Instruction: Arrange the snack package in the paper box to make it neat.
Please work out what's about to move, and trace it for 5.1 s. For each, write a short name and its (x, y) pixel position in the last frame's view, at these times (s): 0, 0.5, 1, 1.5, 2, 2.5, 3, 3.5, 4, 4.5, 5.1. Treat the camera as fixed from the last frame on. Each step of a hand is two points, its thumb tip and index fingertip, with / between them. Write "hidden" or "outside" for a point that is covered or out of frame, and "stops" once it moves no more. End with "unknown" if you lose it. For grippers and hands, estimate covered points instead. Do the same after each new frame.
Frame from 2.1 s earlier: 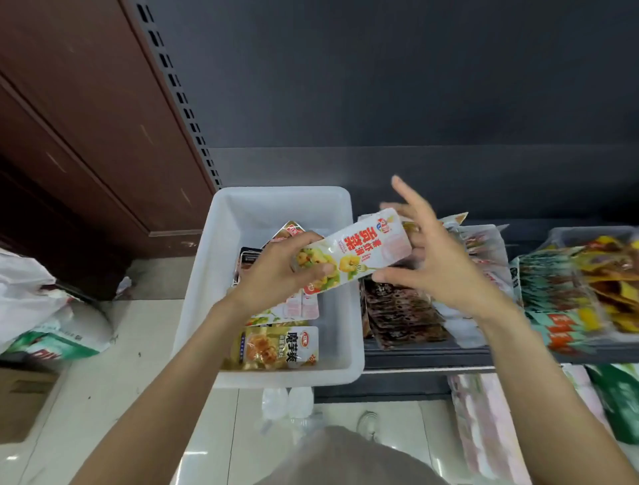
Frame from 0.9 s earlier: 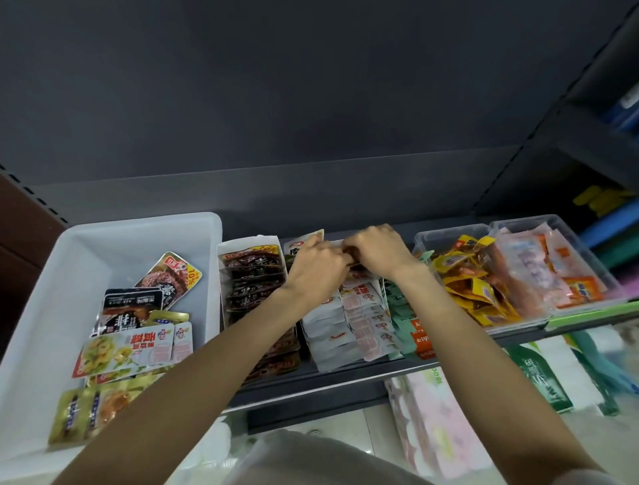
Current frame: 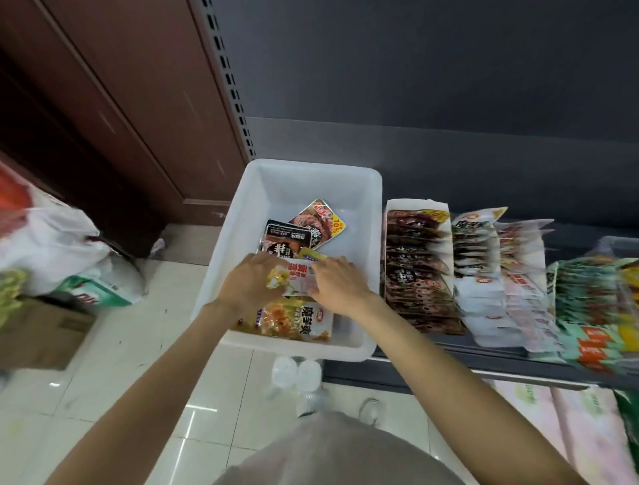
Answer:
white vegetable snack packet: (293, 277) (287, 279) (342, 262) (548, 255) outside (520, 231) (524, 225) (524, 225) (524, 225) hidden hidden
white vegetable snack packet: hidden hidden (277, 283) (318, 278) (318, 278) (318, 278) (318, 278) (297, 277) (330, 257) (581, 242) outside
left hand: (285, 285)/(288, 262) (285, 284)/(285, 257) (319, 254)/(332, 243) (489, 246)/(497, 225) (515, 250)/(531, 242) (511, 253)/(531, 251) (338, 252)/(341, 245) (294, 287)/(296, 252) (312, 257)/(313, 244) (472, 228)/(477, 217) (499, 252)/(516, 252)
right hand: (309, 284)/(315, 269) (302, 277)/(300, 254) (381, 237)/(369, 235) (571, 261)/(583, 242) outside (536, 234)/(516, 231) (414, 242)/(397, 236) (311, 282)/(311, 253) (358, 246)/(357, 236) (619, 249)/(626, 243) outside

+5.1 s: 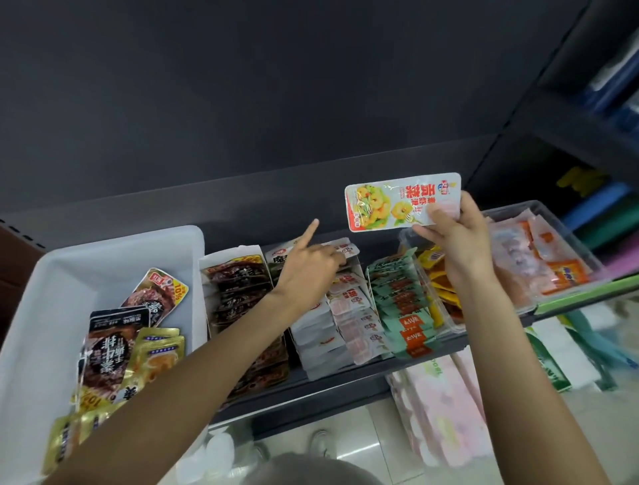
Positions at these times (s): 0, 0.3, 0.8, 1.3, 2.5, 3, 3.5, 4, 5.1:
white vegetable snack packet: (402, 202) (364, 210) (326, 235) (327, 249) (288, 252) (288, 252) hidden hidden hidden
gold and white konjac snack packet: (97, 424) (97, 424) (97, 424) (97, 424) (119, 386) (136, 314) (321, 212) (281, 257) (269, 261)
left hand: (320, 274)/(333, 269) (322, 270)/(335, 264) (313, 278)/(345, 266) (323, 277)/(338, 268) (112, 383)/(112, 364) (107, 321)/(91, 311) (287, 274)/(288, 240) (283, 290)/(298, 267) (129, 395)/(127, 382)
right hand: (431, 206)/(432, 193) (389, 196)/(385, 187) (332, 214)/(322, 218) (338, 242)/(322, 239) (148, 366)/(142, 351) (175, 303)/(149, 304) (356, 209)/(345, 203) (289, 247)/(276, 243) (150, 379)/(148, 377)

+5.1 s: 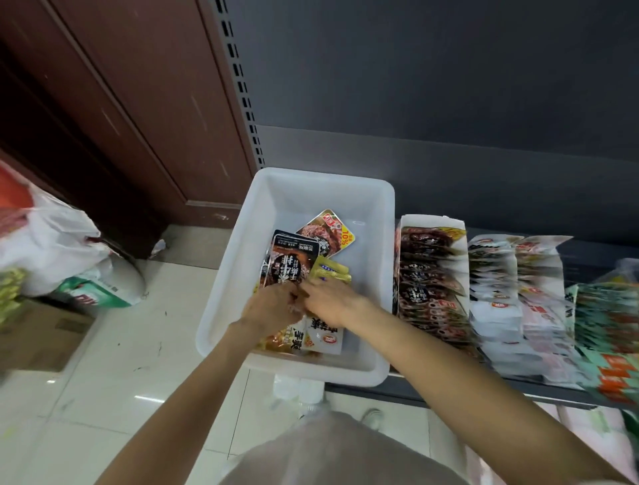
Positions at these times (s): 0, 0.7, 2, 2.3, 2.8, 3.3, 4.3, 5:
gold and white konjac snack packet: (324, 285) (358, 248) (495, 236) (486, 240) (493, 239) (493, 239) hidden hidden
gold and white konjac snack packet: (341, 277) (341, 277) (341, 277) (341, 277) (321, 294) (315, 302) (534, 268) (524, 226)
left hand: (299, 310)/(298, 299) (338, 273)/(341, 259) (485, 260)/(504, 255) (482, 258)/(496, 242) (319, 285)/(311, 274) (300, 301)/(299, 288) (475, 250)/(486, 239) (486, 262)/(505, 258)
right hand: (319, 305)/(312, 302) (357, 242)/(378, 213) (511, 219)/(496, 223) (502, 232)/(484, 241) (334, 270)/(324, 266) (324, 279)/(321, 276) (545, 275)/(558, 267) (542, 215)/(535, 206)

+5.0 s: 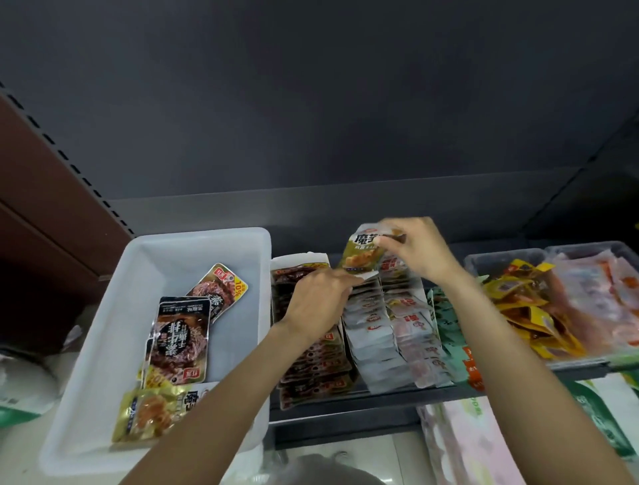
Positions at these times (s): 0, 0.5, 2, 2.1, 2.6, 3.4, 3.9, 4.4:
gold and white konjac snack packet: (367, 249) (352, 263) hidden hidden hidden hidden hidden hidden
gold and white konjac snack packet: (162, 411) (162, 411) (349, 267) (392, 250) (372, 238) (352, 268) (356, 258) (356, 258)
left hand: (344, 288)/(361, 280) (312, 290)/(322, 274) (275, 253)/(275, 238) (313, 249)/(314, 231) (364, 282)/(357, 276) (345, 291)/(355, 274) (177, 347)/(164, 318) (176, 352)/(158, 297)
right hand: (377, 237)/(371, 230) (347, 259)/(344, 252) (377, 271)/(380, 257) (418, 261)/(425, 248) (385, 225)/(380, 216) (354, 249)/(343, 246) (195, 350)/(201, 335) (194, 325)/(190, 305)

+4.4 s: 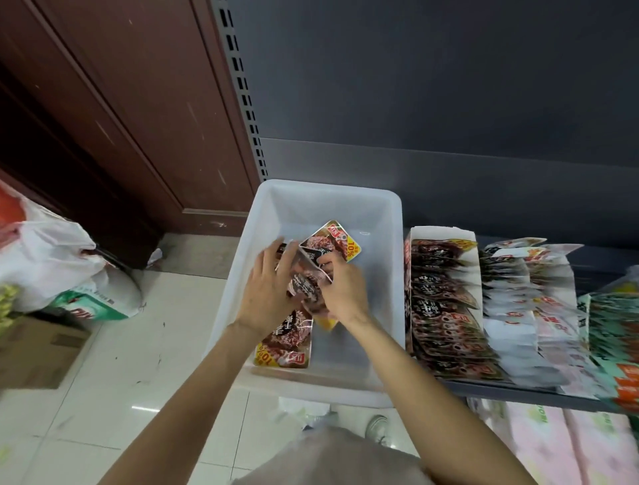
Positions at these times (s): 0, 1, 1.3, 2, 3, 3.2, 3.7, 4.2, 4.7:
black steak-print snack packet: (308, 285) (482, 210) (456, 234) (432, 253) (435, 244) (435, 244) hidden hidden hidden
black steak-print snack packet: (286, 335) (286, 335) (286, 335) (286, 335) (301, 312) (338, 292) (478, 245) (511, 209) (455, 226)
left hand: (301, 298)/(294, 243) (450, 282)/(444, 262) (425, 283)/(435, 273) (421, 285)/(431, 268) (306, 303)/(304, 264) (322, 256)/(319, 255) (407, 215)/(416, 224) (435, 263)/(434, 250) (422, 257)/(433, 253)
right hand: (323, 276)/(320, 257) (501, 200)/(505, 194) (467, 214)/(458, 209) (444, 240)/(427, 241) (313, 297)/(315, 284) (343, 275)/(347, 261) (494, 258)/(495, 245) (532, 195)/(533, 181) (466, 197)/(442, 197)

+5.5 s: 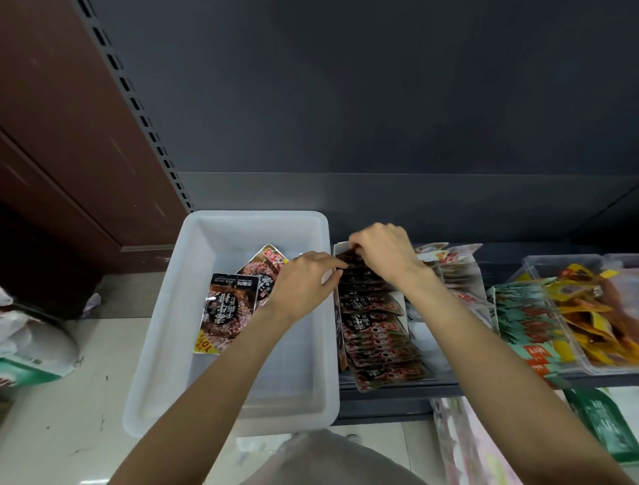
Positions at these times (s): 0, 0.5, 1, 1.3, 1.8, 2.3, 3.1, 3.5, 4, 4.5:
black steak-print snack packet: (227, 312) (231, 307) (263, 313) (337, 272) (405, 212) (373, 219) (356, 251) (353, 252) (363, 247) (363, 247)
black steak-print snack packet: (263, 272) (263, 272) (263, 272) (263, 272) (263, 272) (263, 272) (263, 272) (263, 272) (257, 278) (246, 279)
left hand: (337, 269)/(344, 265) (249, 334)/(226, 304) (251, 305)/(257, 267) (320, 270)/(319, 259) (348, 258)/(356, 254) (337, 275)/(355, 267) (334, 274)/(354, 264) (308, 256)/(314, 245) (268, 299)/(248, 262) (243, 286)/(240, 268)
right hand: (364, 242)/(352, 245) (257, 310)/(257, 304) (260, 298)/(258, 270) (355, 269)/(357, 261) (435, 204)/(432, 195) (389, 196)/(376, 187) (364, 231)/(356, 238) (362, 235)/(354, 240) (272, 286)/(270, 264) (277, 258)/(280, 243)

